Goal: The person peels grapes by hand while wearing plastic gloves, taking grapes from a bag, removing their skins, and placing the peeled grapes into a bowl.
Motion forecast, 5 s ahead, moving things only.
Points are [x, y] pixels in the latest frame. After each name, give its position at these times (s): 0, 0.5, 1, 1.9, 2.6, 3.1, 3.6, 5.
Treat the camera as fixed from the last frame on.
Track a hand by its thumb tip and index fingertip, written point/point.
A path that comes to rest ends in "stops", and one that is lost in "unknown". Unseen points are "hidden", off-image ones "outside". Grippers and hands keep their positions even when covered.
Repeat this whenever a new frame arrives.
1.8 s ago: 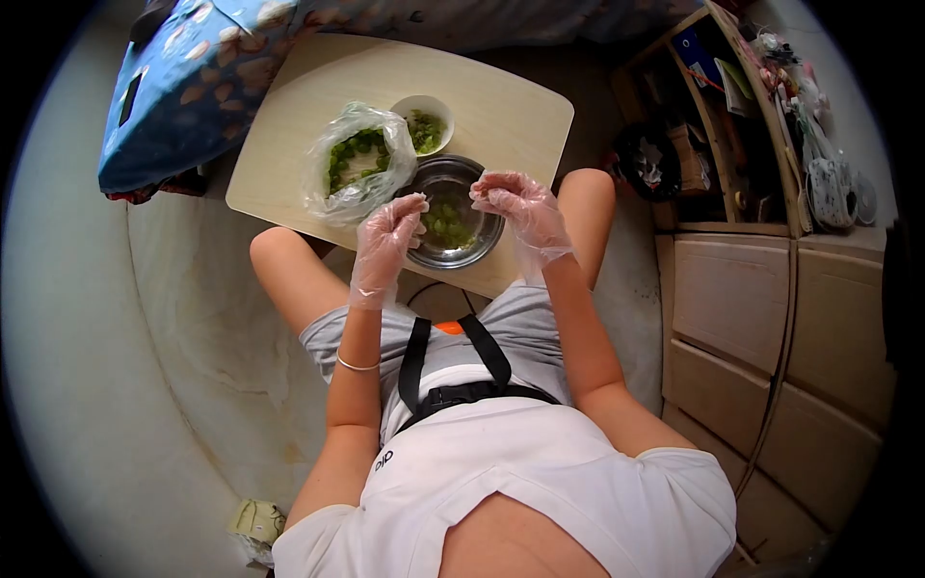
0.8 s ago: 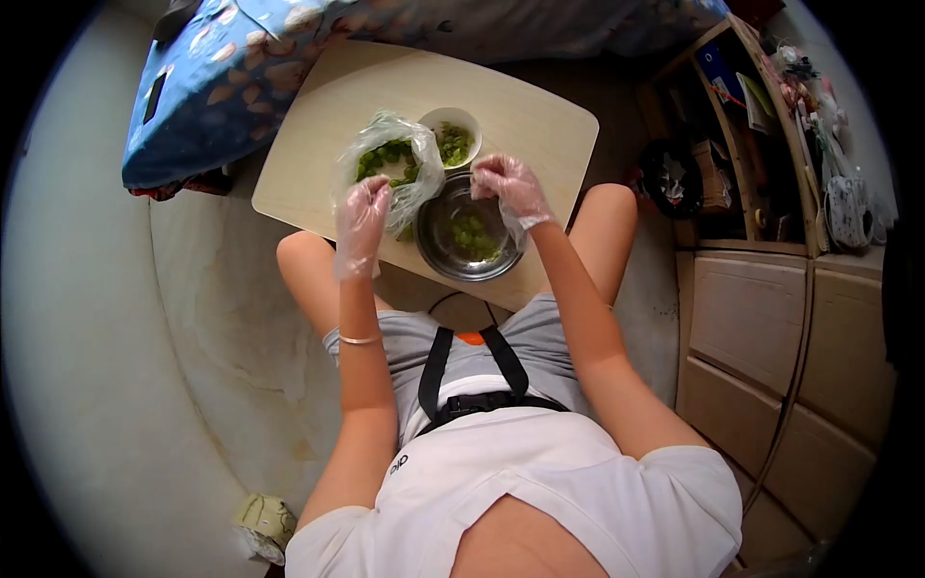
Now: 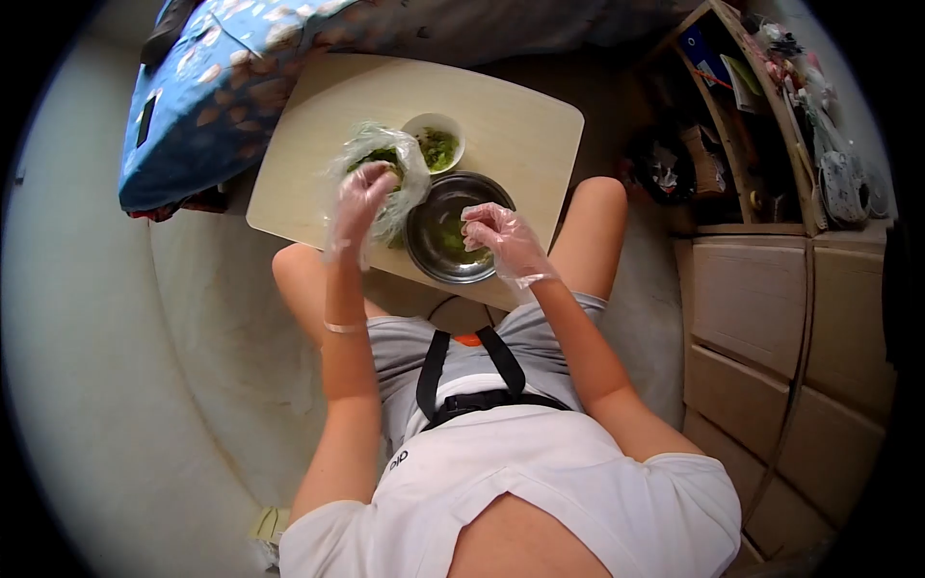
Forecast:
green grape: [393, 176] [421, 206] [455, 243] [467, 226] [484, 229] [470, 229] [465, 232] [461, 234]
left hand: [388, 176]/[391, 171] [445, 243]/[446, 230] [449, 248]/[452, 241] [418, 202]/[422, 198] [422, 131]/[417, 132] [461, 238]/[465, 224] [456, 243]/[459, 231] [448, 238]/[448, 230]
right hand: [469, 226]/[463, 219] [451, 244]/[443, 223] [460, 251]/[455, 234] [472, 236]/[466, 220] [486, 240]/[478, 224] [480, 232]/[475, 222] [471, 244]/[466, 227] [461, 247]/[456, 226]

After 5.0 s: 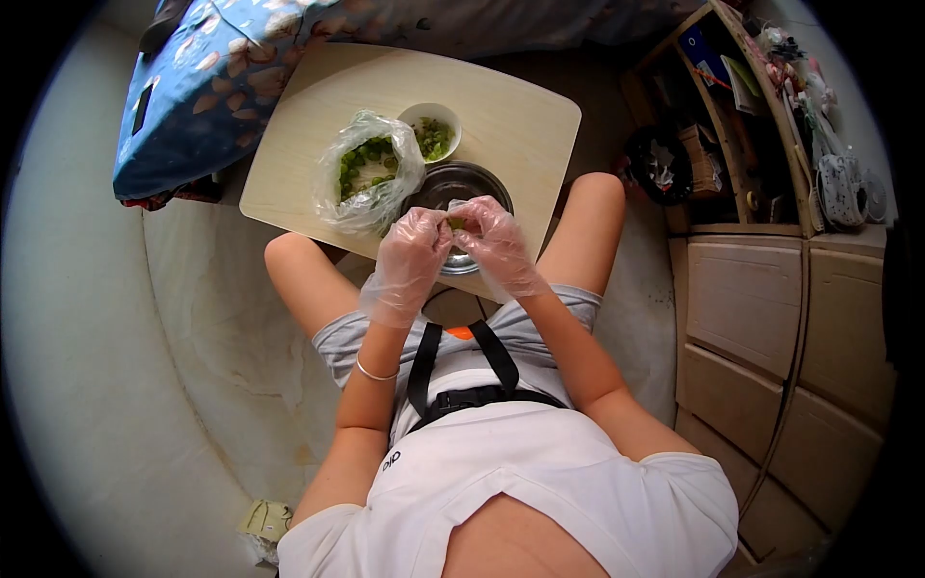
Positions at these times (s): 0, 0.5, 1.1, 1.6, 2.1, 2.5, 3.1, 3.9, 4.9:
left hand: [442, 227]/[442, 218] [438, 226]/[442, 219] [452, 228]/[454, 220] [450, 235]/[453, 225] [445, 234]/[447, 224] [450, 233]/[448, 226] [446, 228]/[454, 223] [437, 222]/[443, 216] [410, 167]/[410, 165]
right hand: [455, 235]/[451, 215] [468, 224]/[459, 210] [473, 225]/[468, 211] [468, 233]/[465, 220] [472, 228]/[462, 216] [466, 234]/[460, 220] [480, 227]/[468, 213] [478, 221]/[462, 207] [475, 228]/[465, 218]

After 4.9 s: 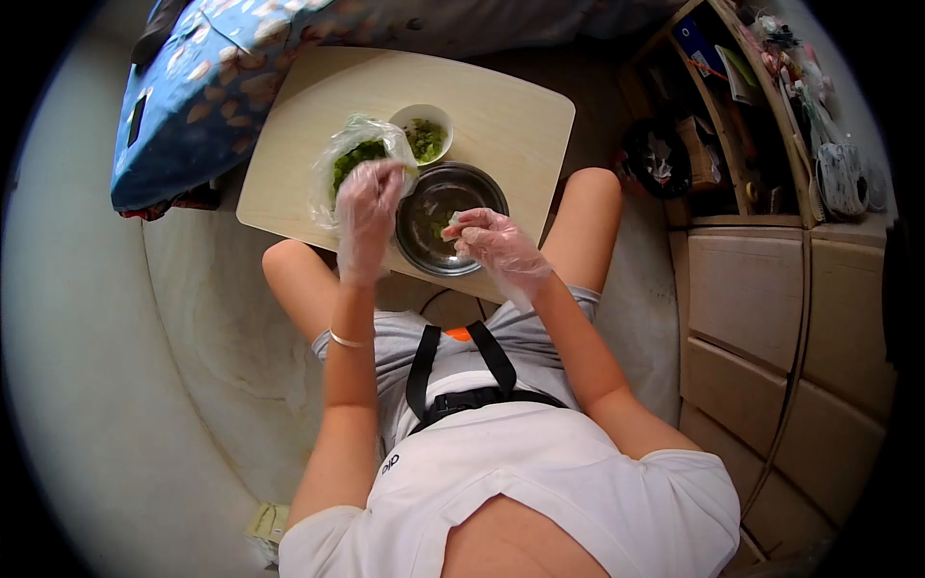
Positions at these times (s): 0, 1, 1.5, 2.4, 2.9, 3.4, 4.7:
green grape: [455, 224] [470, 224] [458, 222] [448, 222] [448, 224] [449, 228] [483, 223]
left hand: [399, 172]/[399, 169] [428, 145]/[426, 142] [448, 227]/[452, 219] [436, 226]/[434, 218] [439, 231]/[440, 228] [439, 229]/[444, 232] [408, 126]/[402, 131]
right hand: [467, 230]/[457, 221] [476, 229]/[472, 217] [465, 228]/[458, 215] [457, 235]/[456, 214] [454, 234]/[451, 215] [464, 228]/[456, 218] [482, 218]/[467, 216]

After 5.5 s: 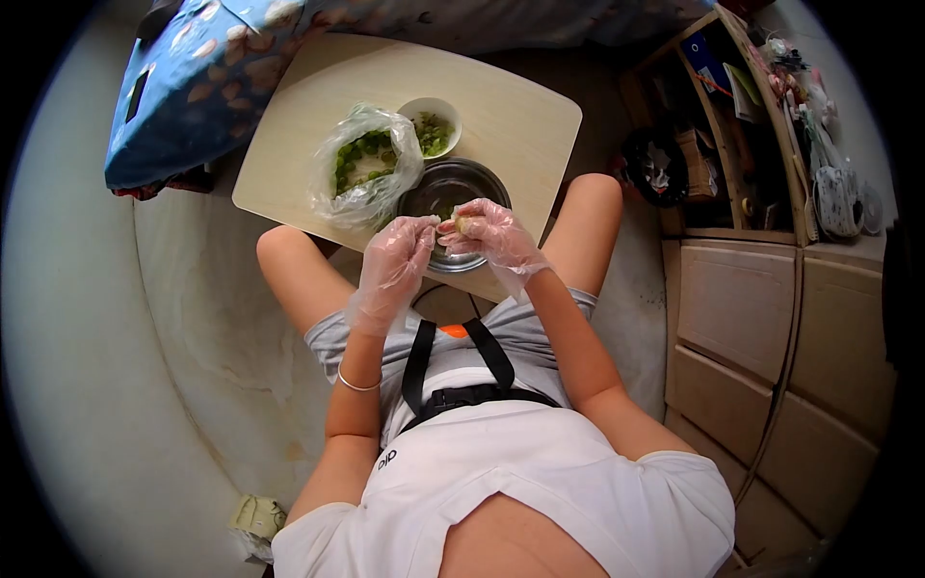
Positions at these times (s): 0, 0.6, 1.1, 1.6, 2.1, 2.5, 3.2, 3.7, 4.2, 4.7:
green grape: [461, 224] [452, 231] [447, 235] [450, 240] [452, 227] [448, 228] [460, 229] [459, 231] [447, 225] [454, 228]
left hand: [430, 233]/[433, 224] [452, 244]/[447, 228] [446, 242]/[446, 241] [446, 242]/[452, 246] [444, 231]/[450, 239] [447, 232]/[453, 236] [460, 242]/[455, 231] [452, 235]/[456, 235] [438, 225]/[452, 231] [445, 231]/[454, 234]
right hand: [462, 220]/[456, 215] [457, 235]/[454, 225] [461, 241]/[452, 229] [462, 243]/[455, 236] [460, 240]/[455, 219] [457, 239]/[451, 223] [468, 234]/[464, 217] [476, 232]/[461, 224] [484, 226]/[473, 217] [466, 229]/[460, 223]

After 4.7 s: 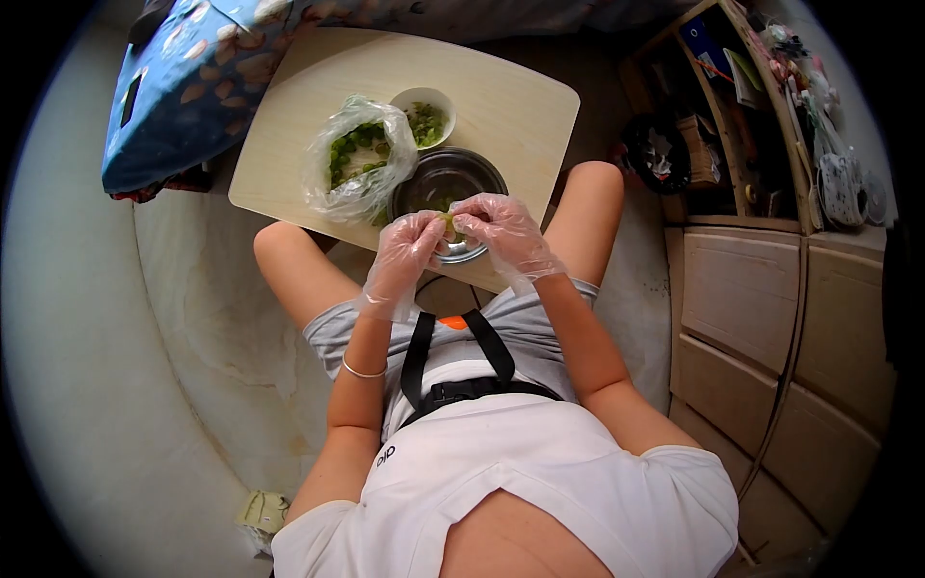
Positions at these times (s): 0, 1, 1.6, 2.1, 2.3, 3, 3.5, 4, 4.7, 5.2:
green grape: hidden hidden hidden hidden hidden [427, 205] [447, 209] [447, 213] [446, 210] [458, 207]
left hand: [439, 222]/[449, 225] [386, 208]/[394, 200] [388, 209]/[394, 203] [376, 146]/[371, 139] [382, 147]/[379, 146] [429, 216]/[424, 194] [441, 219]/[440, 201] [445, 226]/[444, 208] [435, 219]/[434, 208] [418, 210]/[425, 204]
right hand: [461, 220]/[454, 214] [483, 168]/[470, 157] [434, 103]/[430, 94] [469, 205]/[469, 203] [486, 222]/[484, 220] [442, 218]/[435, 195] [451, 218]/[446, 197] [453, 221]/[448, 201] [453, 218]/[444, 201] [470, 206]/[452, 190]

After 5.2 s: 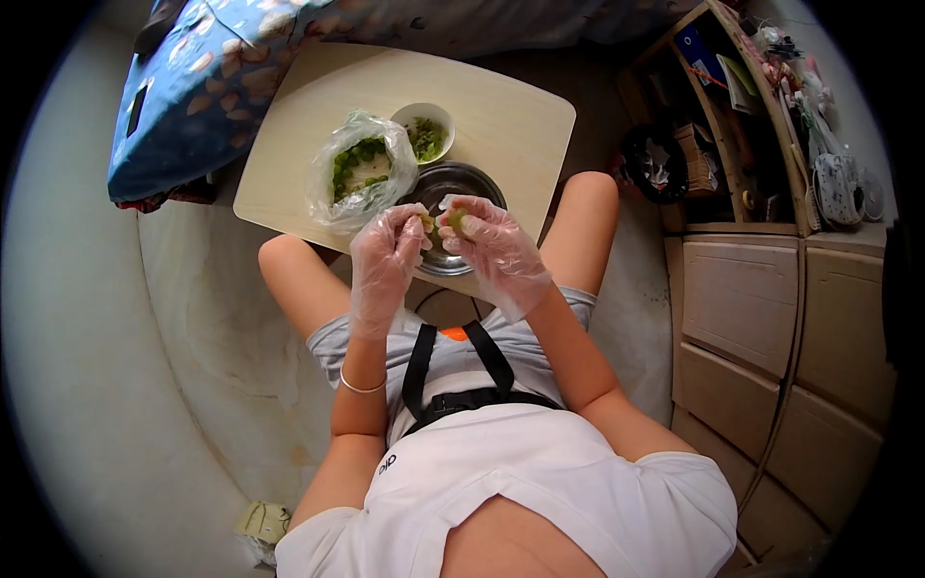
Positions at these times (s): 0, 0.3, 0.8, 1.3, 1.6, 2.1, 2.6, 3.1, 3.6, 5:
left hand: [418, 223]/[425, 216] [431, 228]/[432, 215] [438, 235]/[438, 222] [441, 236]/[440, 224] [438, 238]/[436, 226] [437, 233]/[442, 231] [438, 235]/[437, 231] [445, 241]/[443, 243] [420, 228]/[429, 230] [441, 208]/[443, 198]
right hand: [468, 218]/[451, 203] [461, 228]/[451, 210] [455, 235]/[449, 220] [455, 234]/[450, 219] [454, 238]/[448, 223] [466, 228]/[455, 214] [453, 236]/[446, 216] [451, 238]/[448, 223] [462, 226]/[452, 217] [477, 232]/[461, 218]

